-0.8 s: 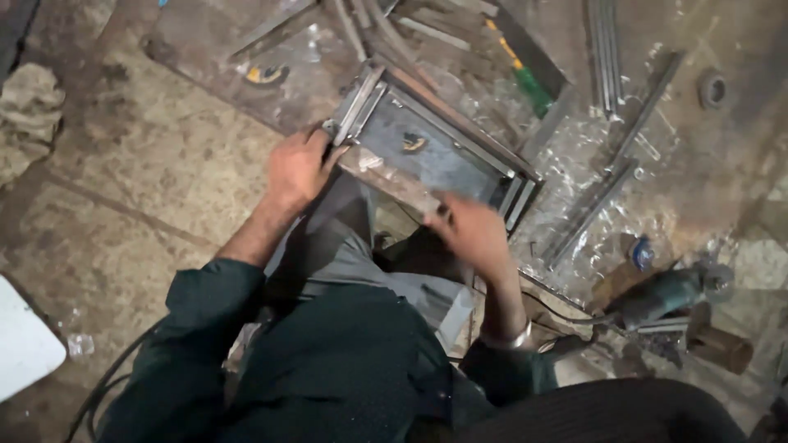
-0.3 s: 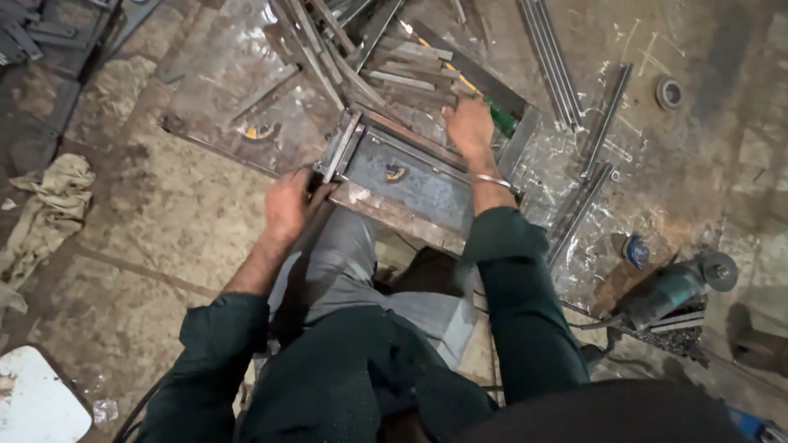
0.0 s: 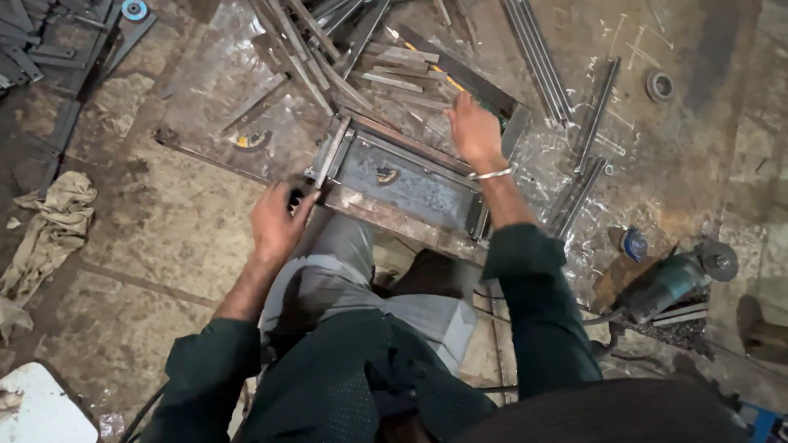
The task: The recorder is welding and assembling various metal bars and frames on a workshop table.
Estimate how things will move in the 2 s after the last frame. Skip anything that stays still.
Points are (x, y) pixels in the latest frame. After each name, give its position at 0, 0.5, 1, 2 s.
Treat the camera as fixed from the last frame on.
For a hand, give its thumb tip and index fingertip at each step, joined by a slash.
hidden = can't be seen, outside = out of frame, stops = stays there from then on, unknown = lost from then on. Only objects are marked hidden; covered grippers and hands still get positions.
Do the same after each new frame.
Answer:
short flat steel bar: hidden (462, 215) (475, 233) (471, 224)
left hand: (320, 196)/(301, 191) (445, 241)/(431, 228) (460, 273)/(450, 273) (457, 263)/(454, 267)
right hand: (445, 113)/(462, 106) (481, 219)/(497, 196) (495, 234)/(510, 205) (474, 231)/(495, 204)

